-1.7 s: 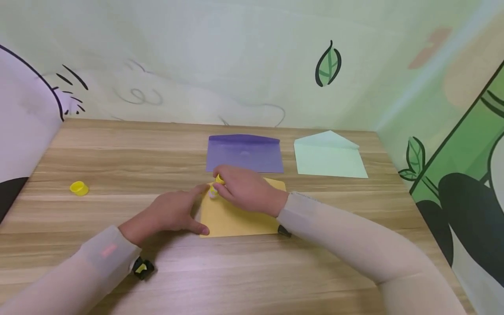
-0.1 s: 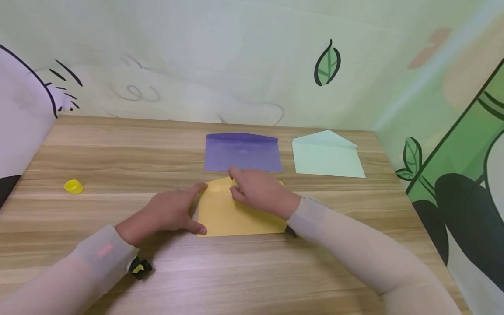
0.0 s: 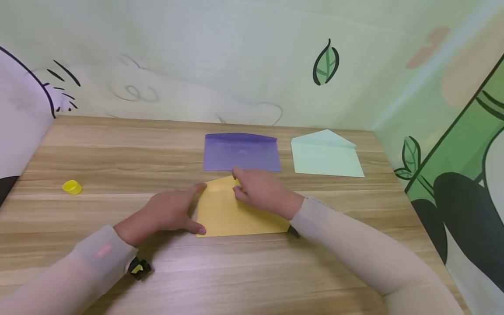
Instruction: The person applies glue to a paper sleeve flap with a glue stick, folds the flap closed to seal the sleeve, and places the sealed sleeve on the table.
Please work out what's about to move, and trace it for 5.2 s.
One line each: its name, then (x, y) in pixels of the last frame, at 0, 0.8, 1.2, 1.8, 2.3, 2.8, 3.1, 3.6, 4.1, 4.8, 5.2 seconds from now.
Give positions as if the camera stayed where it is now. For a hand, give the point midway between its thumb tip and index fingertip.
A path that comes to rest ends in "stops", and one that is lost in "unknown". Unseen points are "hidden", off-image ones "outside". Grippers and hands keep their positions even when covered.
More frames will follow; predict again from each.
yellow glue stick: (237, 185) (272, 183) (283, 183) (273, 183) (238, 185) (216, 185) (207, 185) (216, 185) (243, 184) (277, 183) (285, 183)
right hand: (236, 183) (265, 182) (275, 181) (265, 182) (234, 182) (213, 182) (205, 183) (214, 182) (239, 182) (269, 182) (276, 182)

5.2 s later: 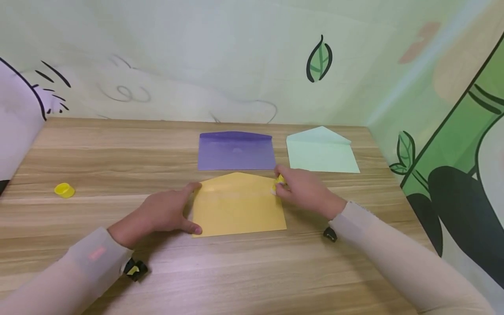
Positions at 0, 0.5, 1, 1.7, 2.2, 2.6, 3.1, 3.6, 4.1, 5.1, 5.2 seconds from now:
yellow glue stick: (280, 181) (257, 183) (227, 184) (208, 186) (234, 186) (251, 185) (270, 183) (282, 183) (286, 181) (286, 174) (287, 173)
right hand: (272, 180) (251, 181) (223, 182) (207, 183) (230, 183) (247, 183) (264, 182) (275, 182) (279, 179) stops

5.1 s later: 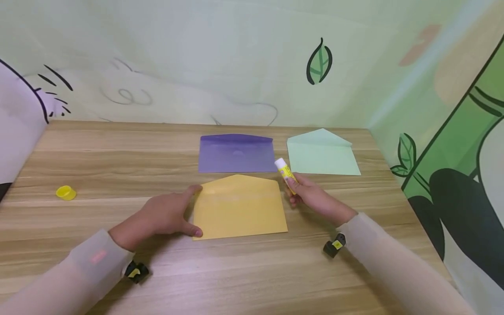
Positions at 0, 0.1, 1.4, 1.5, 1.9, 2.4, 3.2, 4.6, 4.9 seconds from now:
yellow glue stick: (287, 176) (288, 175) (299, 181) (299, 181) (299, 182) stops
left hand: (203, 205) (203, 204) (200, 207) (201, 203) (204, 194) (203, 202) (203, 205) (217, 191) (220, 192)
right hand: (279, 180) (280, 178) (283, 186) (284, 187) (284, 189) stops

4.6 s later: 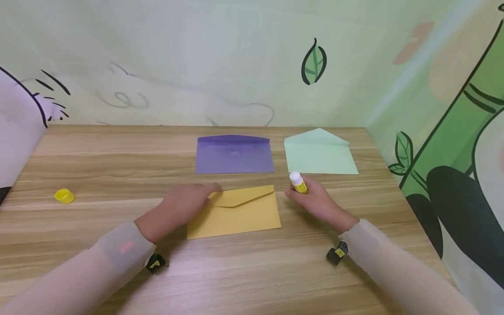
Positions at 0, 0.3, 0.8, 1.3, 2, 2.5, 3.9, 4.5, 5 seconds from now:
left hand: (214, 192) (217, 193) (219, 201) (228, 200) (233, 195) (243, 194) (252, 199) (250, 200) (236, 197)

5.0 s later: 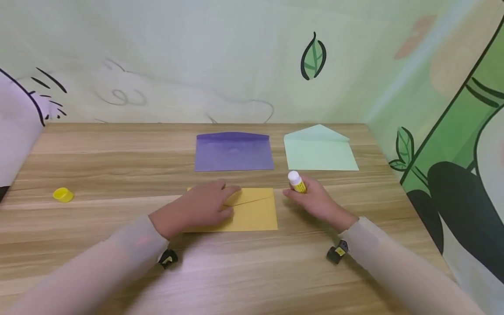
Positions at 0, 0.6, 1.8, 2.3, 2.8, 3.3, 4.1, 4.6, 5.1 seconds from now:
yellow paper envelope: (232, 209) (232, 210) (168, 197) (156, 191) (141, 188) (137, 173) (141, 159) stops
left hand: (235, 195) (230, 208) (174, 198) (170, 193) (156, 190) (153, 176) (165, 157) (202, 164) (203, 175)

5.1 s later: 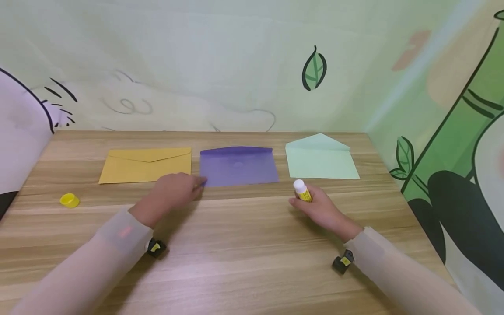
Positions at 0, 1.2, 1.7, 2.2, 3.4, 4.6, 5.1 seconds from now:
purple paper envelope: (238, 167) (242, 202) (240, 204) (239, 200) (240, 207) stops
yellow glue stick: (302, 191) (301, 192) (299, 192) (300, 192) (227, 182) (207, 181) (221, 182)
left hand: (206, 181) (203, 215) (206, 202) stops
right hand: (287, 197) (285, 198) (284, 199) (285, 198) (224, 181) (203, 183) (218, 182)

